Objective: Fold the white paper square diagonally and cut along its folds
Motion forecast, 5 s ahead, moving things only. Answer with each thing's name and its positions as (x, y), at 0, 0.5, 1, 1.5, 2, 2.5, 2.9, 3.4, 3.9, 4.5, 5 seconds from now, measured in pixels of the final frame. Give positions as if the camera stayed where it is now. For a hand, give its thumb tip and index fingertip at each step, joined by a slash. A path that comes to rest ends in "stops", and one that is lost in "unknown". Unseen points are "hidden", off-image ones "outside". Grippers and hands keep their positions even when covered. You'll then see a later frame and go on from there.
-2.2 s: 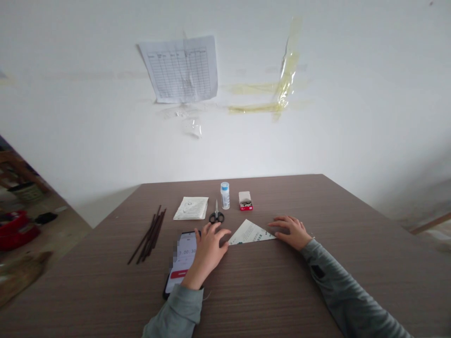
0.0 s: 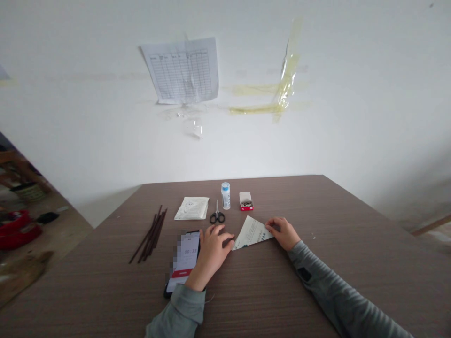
white printed paper square: (252, 234) (253, 231) (251, 232) (252, 232) (254, 239) (254, 243) (253, 242) (251, 240) (254, 239) (252, 236) (251, 235)
left hand: (228, 242)/(234, 239) (233, 245)/(238, 242) (228, 243)/(234, 244) (229, 240)/(233, 244) (229, 237)/(232, 242) (230, 244)/(236, 239) (241, 244)/(248, 235) (250, 252)/(248, 232) (249, 252)/(247, 231) (249, 249)/(251, 233) (248, 249)/(251, 232)
right hand: (266, 227)/(265, 229) (268, 224)/(265, 228) (266, 234)/(260, 222) (266, 234)/(265, 234) (265, 233)/(268, 243) (266, 241)/(262, 238) (261, 238)/(251, 234) (257, 244)/(244, 231) (274, 234)/(265, 221) (265, 240)/(249, 229) (258, 240)/(247, 229)

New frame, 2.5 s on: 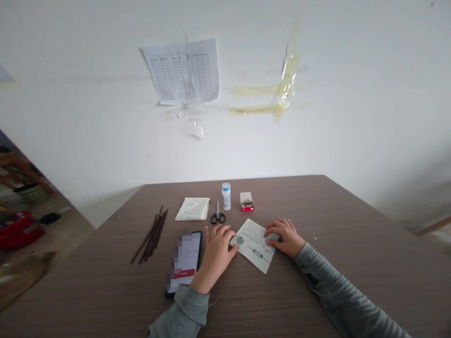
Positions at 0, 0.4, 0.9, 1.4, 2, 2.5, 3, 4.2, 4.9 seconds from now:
white printed paper square: (255, 244) (253, 242) (252, 240) (255, 240) (252, 237) stops
left hand: (231, 245)/(237, 240) (242, 245)/(249, 236) (250, 253)/(249, 233) (250, 253)/(247, 232) (250, 250)/(252, 234) (249, 250)/(252, 233) (246, 250)/(236, 227) (248, 250)/(250, 232) (247, 251)/(247, 231)
right hand: (267, 242)/(262, 239) (262, 238)/(251, 235) (258, 244)/(245, 232) (274, 234)/(266, 222) (266, 240)/(250, 229) (259, 241)/(248, 230) (261, 240)/(259, 222) (261, 241)/(249, 231) (266, 238)/(263, 222)

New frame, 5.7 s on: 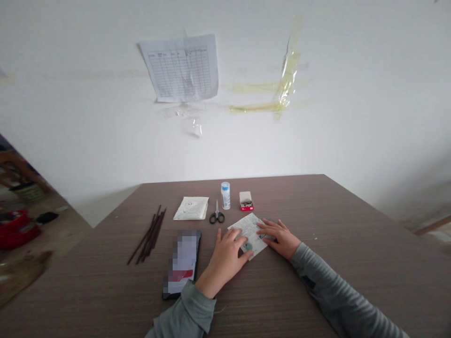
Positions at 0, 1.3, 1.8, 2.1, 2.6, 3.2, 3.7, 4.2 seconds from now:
left hand: (248, 251)/(249, 243) (246, 250)/(248, 241) (241, 247)/(247, 243) (248, 255)/(247, 243) (246, 250)/(247, 245) (244, 246)/(248, 243) (240, 248)/(244, 243) (237, 239)/(241, 246)
right hand: (264, 239)/(253, 236) (262, 251)/(256, 239) (263, 252)/(256, 240) (260, 253)/(256, 240) (259, 254)/(255, 241) (257, 247)/(258, 248) (263, 233)/(260, 239) (264, 240)/(263, 240)

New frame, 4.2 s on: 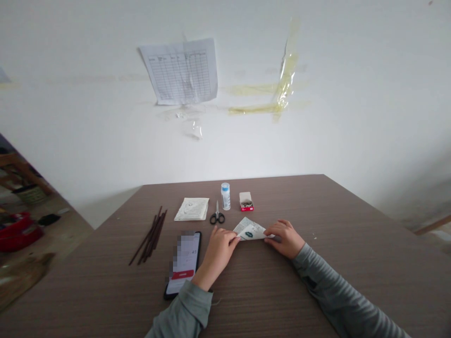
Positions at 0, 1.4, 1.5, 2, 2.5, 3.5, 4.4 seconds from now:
left hand: (236, 238)/(240, 245) (237, 238)/(245, 236) (237, 239)/(245, 237) (237, 238)/(245, 236) (237, 238)/(244, 236) (239, 238)/(248, 237) (242, 238)/(249, 235)

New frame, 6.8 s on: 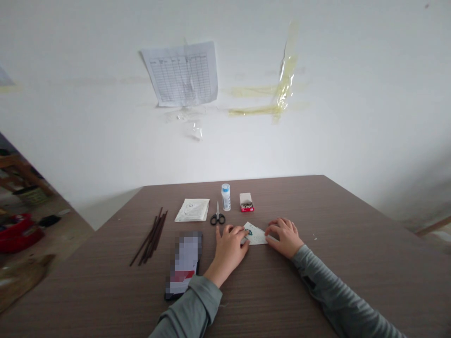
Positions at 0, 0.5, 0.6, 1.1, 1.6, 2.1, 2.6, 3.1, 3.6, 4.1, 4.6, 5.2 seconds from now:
left hand: (244, 242)/(252, 234) (246, 242)/(252, 234) (245, 243)/(251, 234) (245, 243)/(252, 234) (245, 243)/(252, 235) (248, 242)/(251, 234) (245, 242)/(250, 233) (231, 243)/(240, 236) (221, 244)/(230, 236) (241, 242)/(246, 234) (248, 243)/(250, 230) (230, 244)/(236, 232)
right hand: (267, 238)/(263, 237) (260, 242)/(261, 231) (263, 242)/(264, 230) (277, 243)/(272, 231) (281, 243)/(264, 233) (259, 240)/(254, 230) stops

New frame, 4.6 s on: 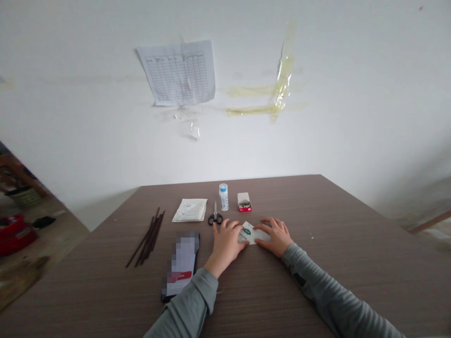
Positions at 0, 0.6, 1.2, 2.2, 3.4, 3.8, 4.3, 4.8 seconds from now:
left hand: (245, 243)/(247, 230) (227, 244)/(234, 232) (221, 245)/(226, 231) (246, 243)/(247, 235) (234, 244)/(239, 236) (222, 245)/(228, 237) (228, 244)/(233, 233) (230, 244)/(237, 238)
right hand: (257, 240)/(252, 230) (257, 240)/(252, 230) (256, 241)/(252, 230) (255, 241)/(252, 229) (272, 240)/(266, 232) (278, 239)/(268, 233) (266, 238)/(263, 232) (263, 238)/(258, 232)

